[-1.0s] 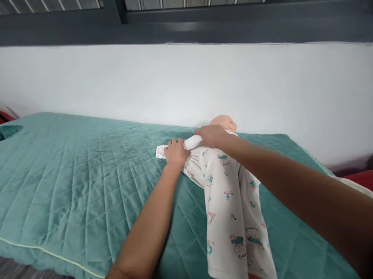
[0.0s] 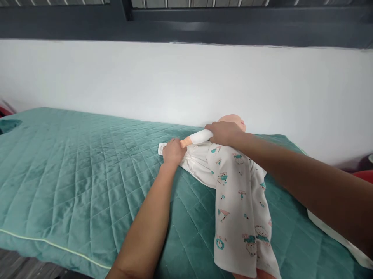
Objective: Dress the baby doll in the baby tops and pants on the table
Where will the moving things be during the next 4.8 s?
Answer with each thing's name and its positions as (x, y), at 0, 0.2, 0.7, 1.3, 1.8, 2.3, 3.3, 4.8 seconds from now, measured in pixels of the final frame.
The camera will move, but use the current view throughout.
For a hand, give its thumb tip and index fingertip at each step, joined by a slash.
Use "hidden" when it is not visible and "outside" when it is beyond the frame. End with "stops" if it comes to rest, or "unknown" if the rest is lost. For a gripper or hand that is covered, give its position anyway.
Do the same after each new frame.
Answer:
baby doll: (228, 150) (225, 152) (221, 149) (220, 145) (219, 145) (222, 145) (218, 142) (209, 143)
white baby top with teal print: (201, 164) (199, 164) (197, 165) (192, 165) (192, 165) (192, 165) (187, 160) (253, 166)
left hand: (184, 146)/(181, 145) (186, 146)/(186, 142) (187, 142)/(188, 141) (185, 143)/(186, 142) (186, 144)/(186, 142) (184, 143)/(185, 141) (257, 148)/(252, 148) (243, 149)/(245, 144)
right hand: (212, 138)/(208, 134) (206, 140)/(203, 137) (220, 136)/(217, 131) (245, 146)/(242, 141) (258, 148)/(255, 144) (256, 147)/(256, 147) (255, 148)/(256, 148) (261, 148)/(259, 148)

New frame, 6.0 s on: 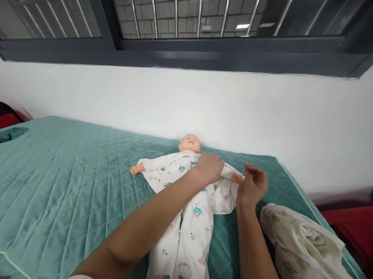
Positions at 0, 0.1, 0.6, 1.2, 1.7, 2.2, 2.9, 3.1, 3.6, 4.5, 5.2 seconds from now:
white baby pants with teal print: (186, 223) (186, 223) (180, 219) (179, 230) (176, 242) (178, 246) (178, 244) (179, 238) (180, 235) (175, 254) (174, 239)
left hand: (214, 169)/(217, 166) (204, 165)/(209, 163) (182, 162)/(180, 156) (183, 167)/(184, 169) (176, 173)/(180, 172) (165, 191)/(164, 190) (165, 186)/(162, 189) (169, 178)/(165, 180) (171, 177)/(173, 178) (166, 205)/(166, 209) (168, 196)/(166, 202)
right hand: (247, 171)/(249, 167) (230, 167)/(230, 162) (191, 172)/(197, 157) (187, 181)/(192, 163) (184, 182)/(193, 183) (192, 189)/(198, 196) (197, 204)/(205, 208) (199, 203)/(204, 198) (195, 200)/(211, 212) (191, 238)/(208, 257) (187, 216)/(200, 224)

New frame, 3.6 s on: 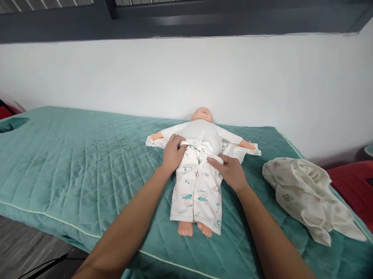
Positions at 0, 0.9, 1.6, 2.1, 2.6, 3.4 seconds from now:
white baby pants with teal print: (198, 184) (196, 195) (194, 184) (195, 187) (193, 193) (193, 206)
left hand: (183, 144)/(184, 145) (182, 165)/(182, 167) (183, 158)/(182, 163) (191, 185)/(183, 173) (187, 185)/(180, 187) (188, 225)/(184, 195)
right hand: (208, 158)/(222, 168) (209, 183)/(224, 196) (202, 169)/(214, 176) (204, 174)/(214, 185) (204, 178)/(213, 191) (196, 229)/(203, 214)

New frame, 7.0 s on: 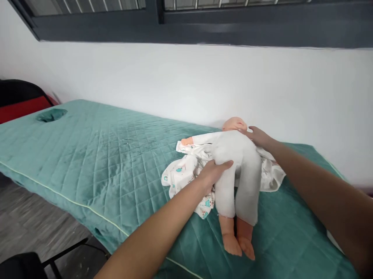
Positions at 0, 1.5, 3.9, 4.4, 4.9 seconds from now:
baby doll: (234, 153) (152, 135) stops
left hand: (235, 160)/(234, 160) (174, 156)/(170, 155) unknown
right hand: (237, 129)/(248, 126) (211, 137)/(219, 143) (222, 230)/(211, 217) (233, 259)/(220, 243) outside

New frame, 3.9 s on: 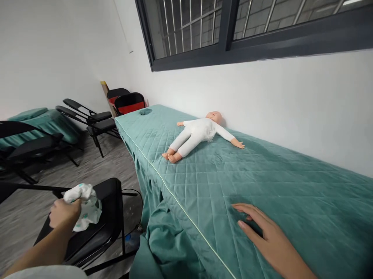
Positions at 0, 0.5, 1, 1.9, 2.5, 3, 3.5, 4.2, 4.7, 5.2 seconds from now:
cream baby top with faint print: hidden outside outside (366, 266) (318, 237) (304, 231) (286, 213) (293, 220) stops
cream baby pants with faint print: hidden hidden hidden outside outside (370, 247) (346, 232) hidden outside outside
right hand: (239, 219)/(232, 207) (243, 246)/(234, 229) outside (280, 203)/(276, 203) (301, 202)/(295, 192) (286, 206)/(302, 199) (325, 227)/(338, 229) unknown

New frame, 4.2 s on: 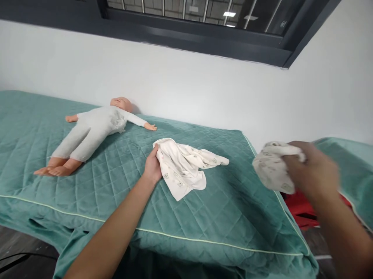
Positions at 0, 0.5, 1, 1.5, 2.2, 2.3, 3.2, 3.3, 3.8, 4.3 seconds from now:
cream baby top with faint print: (182, 167) (182, 166) (181, 167) (183, 167) (192, 167) (187, 170) (192, 191) (187, 187) (184, 181) (188, 158)
cream baby pants with faint print: (275, 167) (243, 170) (250, 170) (255, 174) (266, 179) stops
left hand: (160, 143)/(169, 142) (162, 144)/(170, 143) (162, 144)/(170, 143) (166, 144)/(170, 144) (207, 100)/(208, 109) (196, 99)/(198, 106) (181, 163)/(181, 163) (183, 168)/(185, 167) (179, 155)/(176, 150) (179, 140)/(176, 140)
right hand: (281, 154)/(281, 146) (244, 164)/(246, 156) (262, 180)/(249, 164) (265, 188)/(260, 167) (207, 112)/(199, 105) (217, 109)/(207, 104) (211, 169)/(204, 157) (194, 172)/(191, 164) (194, 162)/(201, 151) (198, 147)/(201, 138)

